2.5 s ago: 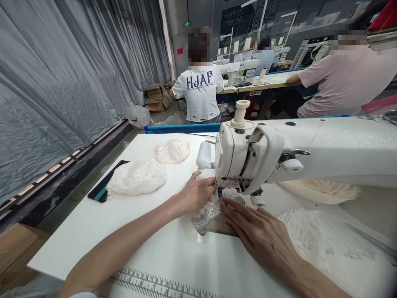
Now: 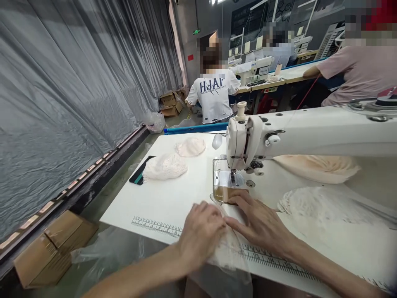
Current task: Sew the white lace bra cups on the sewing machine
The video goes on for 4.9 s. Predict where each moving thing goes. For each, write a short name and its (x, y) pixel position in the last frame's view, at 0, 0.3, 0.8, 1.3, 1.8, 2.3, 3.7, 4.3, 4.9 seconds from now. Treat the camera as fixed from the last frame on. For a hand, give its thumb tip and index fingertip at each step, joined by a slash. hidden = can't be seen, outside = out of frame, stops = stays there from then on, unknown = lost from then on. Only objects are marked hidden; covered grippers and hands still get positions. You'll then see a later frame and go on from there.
white lace bra cup: (226, 244) (213, 236) outside outside outside outside outside outside outside
left hand: (228, 232)/(225, 228) (219, 214)/(214, 204) outside/(233, 291) outside outside outside outside outside outside
right hand: (227, 215)/(230, 204) (221, 217)/(223, 208) outside outside outside outside outside outside outside

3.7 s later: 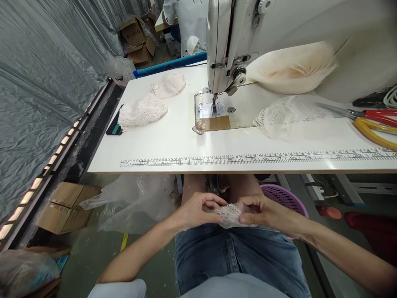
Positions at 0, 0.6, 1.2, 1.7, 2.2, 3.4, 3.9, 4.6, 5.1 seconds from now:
white lace bra cup: (231, 215) (228, 216) (227, 215) (224, 214) (221, 215) (234, 223) (225, 210) (215, 205) (213, 203)
left hand: (228, 222)/(230, 206) (229, 217)/(227, 216) (227, 212)/(225, 214) (227, 211)/(224, 213) (225, 211)/(223, 213) (229, 214)/(223, 213) (227, 218)/(223, 210) (216, 199)/(213, 200) (217, 197)/(215, 199)
right hand: (237, 220)/(240, 221) (232, 213)/(237, 219) (229, 215)/(235, 220) (235, 219)/(228, 211) (226, 218)/(233, 217) (253, 245)/(248, 236) (227, 214)/(237, 216) (215, 204)/(226, 206) (218, 199)/(220, 199)

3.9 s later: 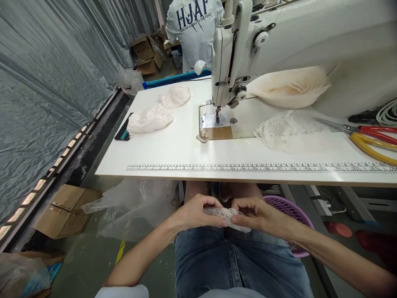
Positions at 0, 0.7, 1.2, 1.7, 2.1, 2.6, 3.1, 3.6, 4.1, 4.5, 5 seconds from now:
white lace bra cup: (228, 218) (219, 212) (216, 210) (216, 209) (217, 208) (206, 153) (209, 149) (209, 145) (210, 135) (209, 129) (209, 124)
left hand: (230, 226)/(226, 218) (219, 206)/(217, 207) (220, 204)/(218, 206) (221, 204)/(219, 206) (218, 200)/(217, 203) (222, 135)/(218, 136) (226, 131)/(224, 133) (221, 126)/(221, 127) (220, 135)/(218, 125) (218, 129)/(219, 120) (212, 126)/(216, 130)
right hand: (230, 222)/(240, 224) (218, 210)/(229, 213) (221, 206)/(223, 206) (224, 204)/(225, 211) (223, 199)/(224, 203) (254, 139)/(239, 138) (240, 134)/(227, 138) (240, 133)/(224, 136) (237, 132)/(222, 132) (233, 131)/(221, 129) (234, 131)/(223, 129)

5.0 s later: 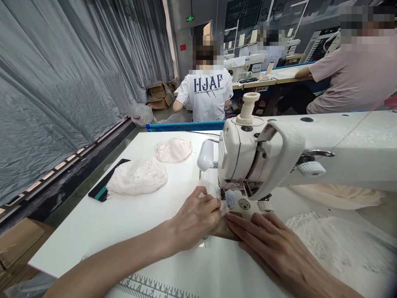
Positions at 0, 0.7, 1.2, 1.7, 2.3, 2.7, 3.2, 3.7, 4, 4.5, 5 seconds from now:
white lace bra cup: (209, 207) (209, 192) (202, 192) (190, 257) (156, 295) hidden outside outside outside (186, 244) (187, 223)
left hand: (212, 212)/(218, 218) (213, 208)/(213, 216) (213, 202)/(212, 203) (183, 272)/(182, 258) outside unknown
right hand: (245, 236)/(228, 223) (242, 236)/(226, 219) (241, 236)/(226, 220) outside/(202, 289) outside unknown

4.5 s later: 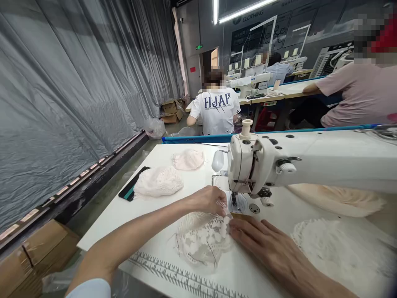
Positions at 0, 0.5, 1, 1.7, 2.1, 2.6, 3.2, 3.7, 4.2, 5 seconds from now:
white lace bra cup: (202, 238) (202, 220) (204, 212) (203, 206) (206, 198) (207, 195) (208, 194) (208, 192) (207, 186) (225, 254)
left hand: (226, 217)/(224, 210) (228, 205)/(228, 213) (235, 218)/(229, 212) (234, 215)/(235, 212) (235, 210)/(233, 205) (231, 207)/(233, 211) (231, 209)/(235, 213) (228, 206)/(232, 213) (226, 199)/(230, 202) outside
right hand: (249, 236)/(230, 231) (249, 230)/(228, 223) (254, 230)/(242, 232) (253, 229)/(238, 226) (257, 225)/(238, 219) (255, 226)/(239, 222) (254, 226)/(239, 225) (252, 227)/(237, 224) (249, 225)/(236, 220) (363, 275)/(350, 274)

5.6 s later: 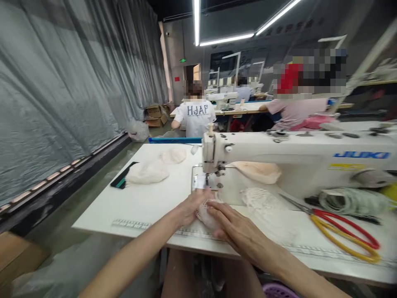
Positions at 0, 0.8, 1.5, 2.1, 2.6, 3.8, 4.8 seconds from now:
white lace bra cup: (210, 214) (215, 246) (220, 242) (223, 222) (215, 213) (212, 192) (213, 190)
left hand: (215, 190)/(219, 197) (212, 236)/(214, 216) (206, 224)/(203, 218) (206, 204)/(207, 208) (204, 198)/(204, 205) (211, 204)/(206, 202) (211, 197)/(211, 202)
right hand: (224, 222)/(215, 212) (216, 221)/(211, 216) (216, 212)/(226, 219) (220, 199)/(226, 204) (215, 203)/(213, 202) (213, 213)/(213, 201) (222, 197)/(216, 204)

